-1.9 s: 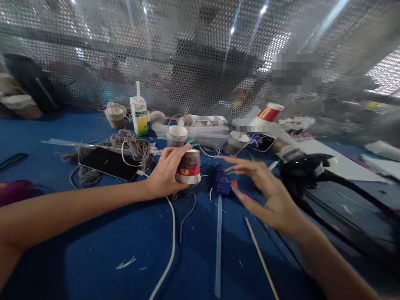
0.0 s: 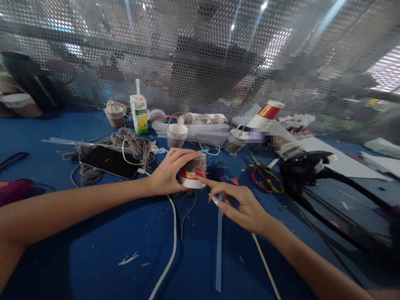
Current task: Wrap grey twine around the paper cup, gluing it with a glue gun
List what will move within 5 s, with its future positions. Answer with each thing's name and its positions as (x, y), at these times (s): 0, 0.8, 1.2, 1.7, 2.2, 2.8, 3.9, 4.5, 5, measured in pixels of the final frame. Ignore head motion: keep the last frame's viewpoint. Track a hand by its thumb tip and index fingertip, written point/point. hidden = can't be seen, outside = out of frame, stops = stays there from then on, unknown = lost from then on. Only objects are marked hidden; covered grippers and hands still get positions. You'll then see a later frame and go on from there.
left hand: (199, 184)/(203, 154) (192, 179)/(196, 146) (194, 180)/(195, 146) (195, 189)/(201, 152) (197, 188)/(201, 154) (197, 189)/(202, 154) (195, 194)/(195, 155) stops
right hand: (215, 199)/(212, 201) (234, 168)/(237, 179) (228, 194)/(224, 204) (253, 180)/(249, 199) (228, 199)/(222, 204) (228, 202)/(223, 211) (229, 199)/(224, 211) (249, 172)/(245, 195) (240, 195)/(227, 206)

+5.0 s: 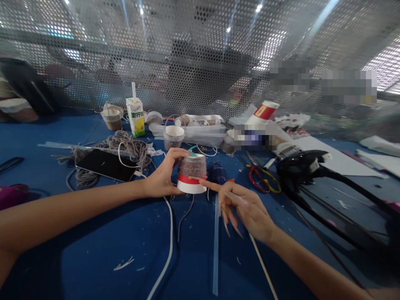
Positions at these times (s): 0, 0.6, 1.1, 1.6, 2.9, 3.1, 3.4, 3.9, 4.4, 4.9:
red and white paper cup wrapped in twine: (193, 173) (193, 173) (196, 180) (201, 181) (192, 163) (194, 166) (194, 166) (194, 165) (192, 162) (192, 162)
blue glue gun: (219, 174) (219, 174) (219, 174) (219, 174) (250, 162) (258, 179) (238, 197) (237, 196) (243, 191) (246, 187)
grey twine strand: (189, 210) (189, 210) (184, 218) (187, 214) (198, 200) stops
left hand: (192, 193)/(191, 157) (194, 193)/(190, 155) (188, 206)/(192, 159) (191, 195)/(204, 160) (186, 178)/(184, 146) (183, 177)/(189, 149) (184, 178)/(192, 148) (183, 177)/(193, 149) (183, 175)/(189, 146) (182, 174)/(188, 146)
right hand: (235, 195)/(223, 206) (233, 188)/(229, 205) (206, 207)/(230, 163) (205, 197)/(222, 162) (241, 167)/(235, 173) (232, 183)/(238, 188) (224, 193)/(234, 200) (227, 195)/(238, 202) (233, 189)/(244, 199) (235, 185)/(245, 195)

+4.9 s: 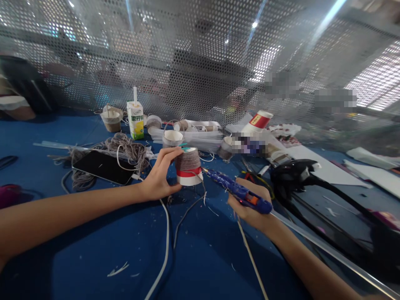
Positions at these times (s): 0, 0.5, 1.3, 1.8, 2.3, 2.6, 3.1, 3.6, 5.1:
red and white paper cup wrapped in twine: (189, 167) (189, 167) (190, 170) (191, 172) (192, 174) (192, 176) (193, 176) (196, 177) (190, 165)
blue glue gun: (241, 193) (226, 183) (214, 180) (214, 180) (214, 180) (214, 180) (214, 180) (214, 180) (221, 190)
left hand: (179, 178)/(186, 151) (179, 179)/(185, 149) (185, 186)/(187, 151) (184, 189)/(188, 153) (184, 189)/(191, 156) (184, 189)/(193, 158) (184, 188)/(193, 153) (188, 194)/(193, 157) (181, 176)/(182, 148)
right hand: (230, 191)/(239, 200) (220, 186)/(231, 185) (221, 220)/(211, 209) (234, 194)/(223, 195) (225, 204)/(220, 207) (226, 201)/(223, 207) (222, 200)/(218, 204) (227, 205)/(219, 207) (226, 203)/(221, 182)

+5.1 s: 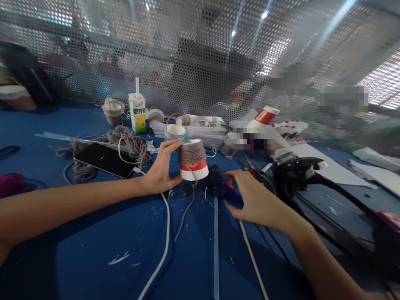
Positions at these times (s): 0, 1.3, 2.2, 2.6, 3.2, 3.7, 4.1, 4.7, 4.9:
red and white paper cup wrapped in twine: (193, 160) (192, 163) (192, 162) (193, 162) (188, 161) (190, 162) (192, 166) (196, 172) (195, 172)
blue glue gun: (223, 186) (236, 192) (244, 184) (238, 179) (216, 179) stops
left hand: (183, 171)/(185, 142) (182, 173)/(191, 146) (183, 172)/(189, 145) (184, 172)/(188, 144) (183, 175)/(187, 143) (184, 177)/(189, 143) (185, 182)/(192, 147) (186, 184)/(198, 152) (187, 184)/(199, 154)
right hand: (228, 199)/(223, 178) (226, 191)/(228, 199) (233, 186)/(243, 195) (227, 181)/(238, 187) (235, 205)/(223, 194) (230, 184)/(224, 191) (248, 171)/(242, 181) (232, 191)/(224, 202) (224, 197)/(215, 199)

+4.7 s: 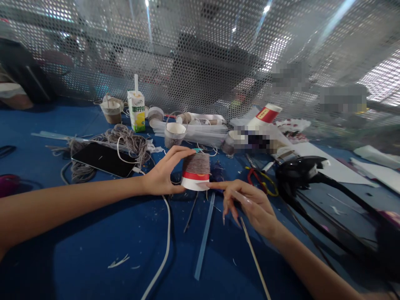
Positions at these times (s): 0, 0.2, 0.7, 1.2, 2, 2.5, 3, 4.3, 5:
red and white paper cup wrapped in twine: (196, 172) (195, 172) (197, 169) (202, 184) (198, 171) (198, 173) (198, 175) (198, 170) (200, 176)
grey twine strand: (194, 205) (193, 205) (194, 205) (189, 219) (194, 206) (196, 204) (195, 205) (202, 206) (203, 208)
left hand: (187, 184)/(199, 151) (188, 183)/(200, 153) (187, 180)/(197, 147) (191, 203)/(203, 158) (191, 188)/(194, 152) (191, 187)/(195, 153) (190, 188)/(197, 154) (192, 188)/(193, 151) (190, 195)/(196, 155)
right hand: (234, 191)/(226, 202) (226, 197)/(216, 199) (221, 196)/(233, 185) (212, 201)/(227, 167) (221, 222)/(227, 216) (235, 203)/(233, 200) (232, 205)/(228, 206) (240, 196)/(230, 198) (229, 202)/(248, 165)

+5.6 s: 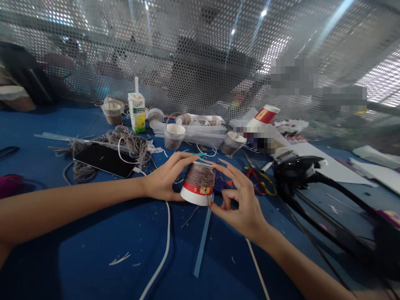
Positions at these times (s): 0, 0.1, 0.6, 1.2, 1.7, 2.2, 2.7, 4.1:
red and white paper cup wrapped in twine: (199, 183) (200, 184) (192, 163) (191, 162) (192, 165) (192, 165) (192, 163) (191, 160)
blue glue gun: (222, 182) (222, 182) (227, 188) (243, 172) (238, 196) (236, 195) (241, 192) (220, 186)
grey twine strand: (193, 213) (193, 214) (195, 195) (195, 194) (194, 196) (195, 196) (195, 193) (195, 192)
left hand: (192, 202)/(202, 158) (192, 203)/(203, 159) (188, 176)/(186, 147) (187, 175)/(185, 147) (185, 173)/(190, 149) (186, 173)/(191, 149) (187, 175)/(187, 147) (184, 173)/(187, 142)
right hand: (210, 199)/(226, 161) (210, 198)/(226, 162) (231, 201)/(230, 181) (236, 179)/(233, 172) (220, 193)/(227, 201) (223, 194)/(230, 202) (228, 191)/(237, 200) (215, 198)/(225, 171)

